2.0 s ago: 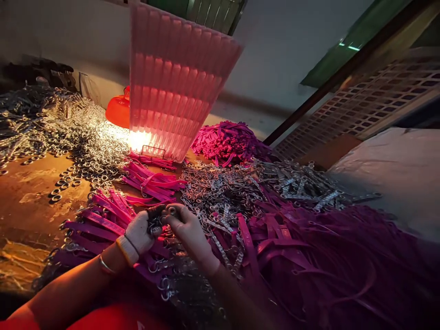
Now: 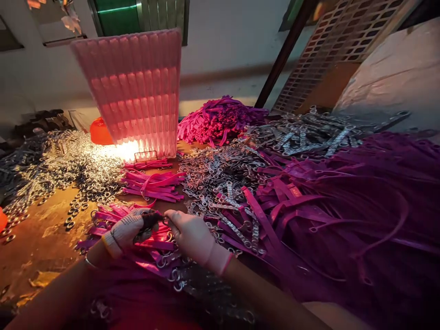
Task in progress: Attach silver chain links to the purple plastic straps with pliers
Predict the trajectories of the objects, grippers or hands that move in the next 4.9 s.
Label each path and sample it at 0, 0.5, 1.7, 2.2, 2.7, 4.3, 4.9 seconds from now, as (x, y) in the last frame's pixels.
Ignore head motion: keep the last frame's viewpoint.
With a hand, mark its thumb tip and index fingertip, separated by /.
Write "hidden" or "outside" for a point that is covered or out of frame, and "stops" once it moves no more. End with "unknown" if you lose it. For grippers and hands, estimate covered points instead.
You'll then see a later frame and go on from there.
silver chain link: (166, 218) (161, 230) hidden hidden hidden hidden hidden
purple plastic strap: (141, 225) (152, 234) hidden hidden hidden hidden hidden
silver chain link: hidden hidden (186, 212) (166, 221) (166, 232) (192, 193) (167, 226)
left hand: (158, 217)/(160, 224) (159, 237)/(158, 245) (171, 227)/(176, 222) (160, 221)/(165, 225) (163, 226)/(161, 235) unknown
right hand: (170, 222)/(165, 218) (164, 235)/(161, 222) (187, 206)/(182, 204) (167, 216)/(164, 210) (171, 228)/(165, 223) (192, 204)/(188, 196) (172, 226)/(168, 221)

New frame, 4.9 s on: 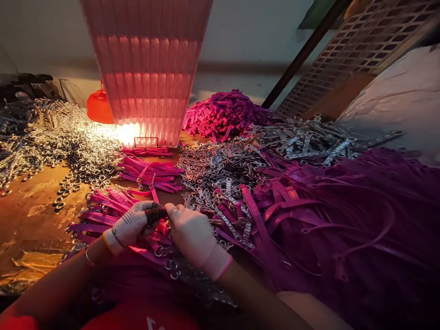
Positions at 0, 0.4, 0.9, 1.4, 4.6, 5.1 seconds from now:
silver chain link: (168, 214) (169, 211) (171, 220) (186, 213) hidden hidden
purple plastic strap: (154, 195) (151, 196) (156, 196) (145, 211) hidden hidden
left hand: (165, 208)/(158, 219) (165, 218)/(164, 223) (168, 219)/(167, 227) unknown
right hand: (173, 215)/(167, 209) (175, 213)/(169, 203) (170, 221)/(172, 219) (196, 212)/(200, 214) (164, 224)/(162, 226) unknown

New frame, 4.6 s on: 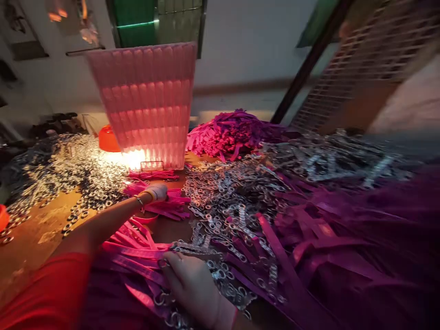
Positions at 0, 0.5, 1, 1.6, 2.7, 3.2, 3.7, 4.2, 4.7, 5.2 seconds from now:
silver chain link: (167, 258) hidden hidden (170, 263) (192, 256) (197, 255) (195, 251) hidden hidden hidden
purple plastic strap: hidden (145, 220) (135, 251) (136, 240) (154, 235) (159, 234) (150, 245) hidden hidden hidden
silver chain link: hidden hidden hidden hidden hidden hidden hidden (238, 225) (165, 257) (171, 254)

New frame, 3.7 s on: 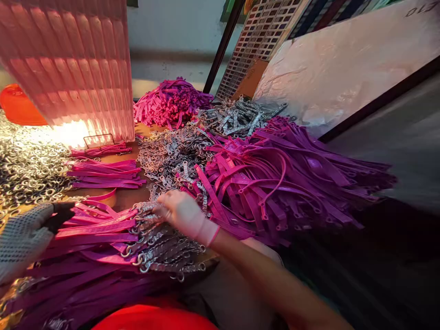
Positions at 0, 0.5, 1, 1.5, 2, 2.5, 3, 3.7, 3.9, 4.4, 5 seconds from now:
silver chain link: hidden (181, 179) (123, 221) (128, 216) (139, 207) (130, 220) (124, 211) (114, 216) (113, 225) (121, 223) (155, 186)
left hand: (67, 220)/(71, 210) (128, 214)/(135, 206) (124, 216)/(128, 218) (123, 217)/(130, 217) (134, 215)/(137, 215) (120, 204)/(121, 197) (118, 219)/(124, 211) (108, 232)/(113, 221) (121, 239)/(118, 224) (112, 229)/(115, 231) (142, 190)/(138, 188)
right hand: (154, 208)/(161, 204) (182, 179)/(181, 181) (130, 222)/(117, 216) (134, 215)/(123, 209) (139, 209)/(137, 199) (132, 220)/(119, 217) (121, 211)/(123, 204) (113, 212)/(114, 207) (115, 222)/(109, 221) (123, 228)/(130, 229) (156, 188)/(152, 187)

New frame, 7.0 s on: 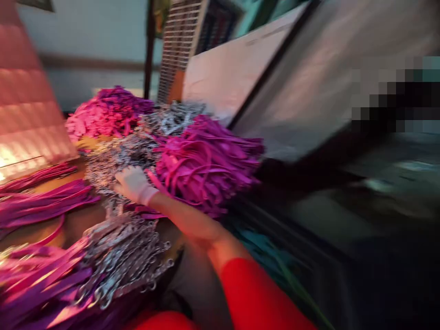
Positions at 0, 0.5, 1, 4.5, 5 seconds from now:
silver chain link: (117, 182) (132, 169) (70, 236) hidden (95, 239)
right hand: (114, 186)/(123, 184) (135, 165)/(139, 174) (68, 243)/(60, 238) unknown

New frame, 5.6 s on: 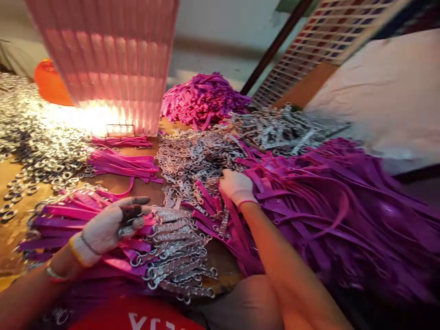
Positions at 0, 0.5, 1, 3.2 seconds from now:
silver chain link: (223, 182) (211, 174) (139, 224) (160, 206)
left hand: (139, 211)/(146, 201) (135, 219)/(138, 225) (137, 231)/(138, 234) (148, 169)/(151, 168)
right hand: (223, 180)/(222, 179) (213, 168)/(208, 164) (141, 222)/(139, 206) (159, 202)/(154, 198)

